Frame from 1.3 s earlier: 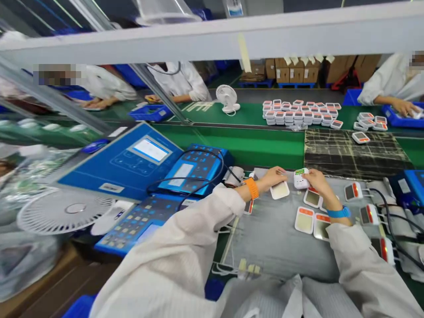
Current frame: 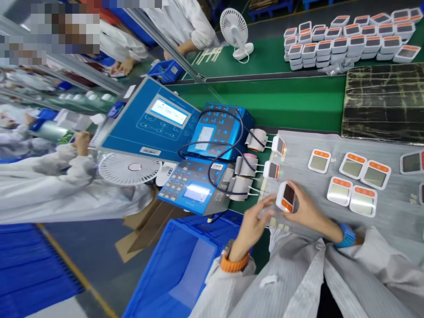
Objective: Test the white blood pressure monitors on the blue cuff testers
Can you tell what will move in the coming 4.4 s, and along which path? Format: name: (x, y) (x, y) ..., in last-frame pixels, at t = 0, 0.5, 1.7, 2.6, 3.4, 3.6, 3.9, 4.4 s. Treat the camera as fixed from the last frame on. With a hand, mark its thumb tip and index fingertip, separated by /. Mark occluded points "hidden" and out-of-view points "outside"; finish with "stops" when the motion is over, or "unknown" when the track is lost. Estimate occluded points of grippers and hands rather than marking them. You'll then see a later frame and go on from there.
white and orange monitor: (287, 197) (283, 207) (263, 194) stops
left hand: (271, 207)/(271, 194) (254, 188)/(257, 190) (251, 189)/(257, 192) (251, 197)/(254, 199) (253, 201)/(254, 191) (258, 203)/(257, 185) (256, 202)/(257, 187) (264, 152)/(268, 146)
right hand: (280, 213)/(283, 182) (286, 212)/(270, 197) (261, 205)/(261, 184) (258, 206)/(261, 184) (256, 207)/(257, 184) (257, 205)/(256, 186) (270, 183)/(268, 162) (280, 162)/(278, 150)

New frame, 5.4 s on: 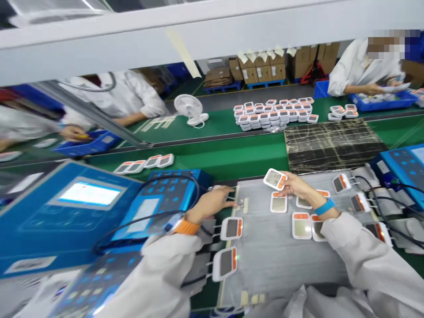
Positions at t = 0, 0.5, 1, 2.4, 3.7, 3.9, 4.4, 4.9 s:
white and orange monitor: (279, 202) (279, 202) (250, 196) (237, 199) stops
white and orange monitor: (275, 179) (338, 124) hidden hidden hidden hidden hidden hidden
white and orange monitor: (232, 229) (232, 229) (232, 229) (232, 229) (232, 229) (232, 230) (263, 197) (320, 132)
left hand: (235, 203)/(235, 193) (231, 197)/(236, 198) (231, 198)/(234, 198) (229, 203)/(231, 204) (232, 214)/(234, 192) (221, 227)/(224, 217) (223, 237)/(230, 223) (215, 210)/(216, 207)
right hand: (278, 183)/(276, 175) (288, 181)/(287, 177) (249, 192)/(250, 197) (236, 191)/(233, 201) (241, 224)/(240, 214) (238, 245)/(234, 221) (262, 205)/(267, 193) (299, 162)/(302, 153)

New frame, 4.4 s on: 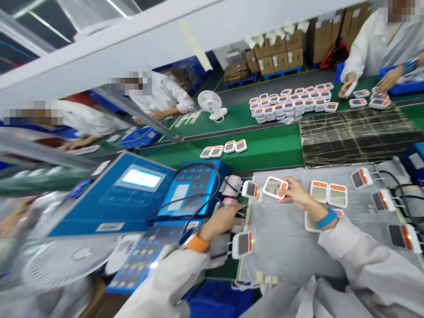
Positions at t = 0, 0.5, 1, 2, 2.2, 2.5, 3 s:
white and orange monitor: (319, 192) (319, 192) (318, 191) (270, 204) (254, 211) (249, 211) (250, 211)
white and orange monitor: (275, 187) (336, 120) stops
left hand: (240, 220)/(246, 208) (232, 196)/(233, 193) (241, 212)/(242, 215) (241, 209)/(243, 210) stops
right hand: (275, 194)/(280, 184) (314, 154)/(317, 144) (318, 198)/(318, 183) (267, 210)/(270, 199) (252, 204)/(252, 208) (249, 202)/(245, 208) (251, 202)/(246, 208)

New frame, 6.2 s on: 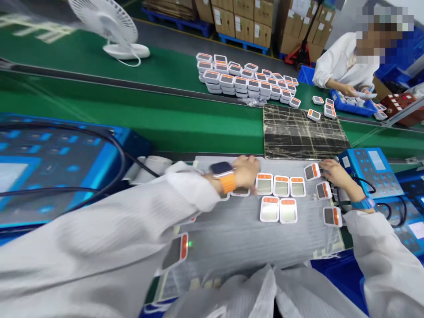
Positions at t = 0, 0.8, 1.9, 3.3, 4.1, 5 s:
white and orange monitor: (312, 171) (315, 170) (319, 124) stops
white and orange monitor: (323, 190) (323, 190) (327, 189) (310, 125) (309, 118) (309, 118)
white and orange monitor: (332, 216) (332, 216) (332, 216) (332, 216) (341, 215) (310, 129)
left hand: (257, 193)/(258, 171) (312, 179)/(315, 161) (325, 200)/(324, 184) (312, 144)/(314, 131) (337, 229)/(342, 206) (312, 144)/(311, 132)
right hand: (325, 173)/(318, 168) (322, 169)/(317, 168) (335, 192)/(327, 192) (356, 188)/(351, 182) (344, 215)/(343, 221) (320, 185)/(321, 176)

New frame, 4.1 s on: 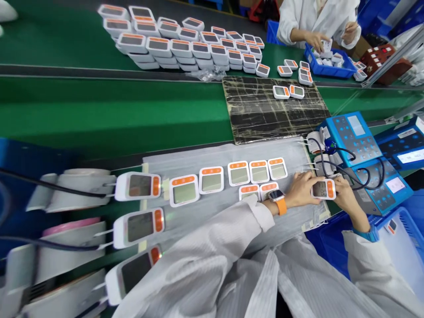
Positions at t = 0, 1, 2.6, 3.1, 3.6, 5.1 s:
white and orange monitor: (278, 168) (278, 168) hidden hidden (291, 148) (293, 146)
white and orange monitor: (323, 189) (282, 101) (282, 97) stops
white and orange monitor: (259, 171) (259, 171) hidden hidden hidden (284, 164)
left hand: (320, 202)/(324, 179) (287, 119)/(284, 105) unknown
right hand: (326, 188)/(326, 193) (300, 163)/(301, 154) (294, 145)/(291, 146) (295, 152)/(292, 154) unknown

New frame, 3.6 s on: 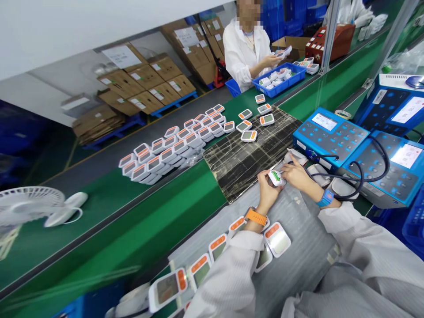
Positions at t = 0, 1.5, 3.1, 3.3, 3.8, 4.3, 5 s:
white and orange monitor: hidden (273, 199) (293, 190) (294, 189) (293, 190) (293, 189) (295, 193)
left hand: (284, 185)/(270, 172) (281, 206)/(263, 188) (299, 197)/(292, 183) (299, 197)/(293, 182) (299, 197)/(292, 182) (299, 198)/(292, 182) (255, 218)/(242, 219)

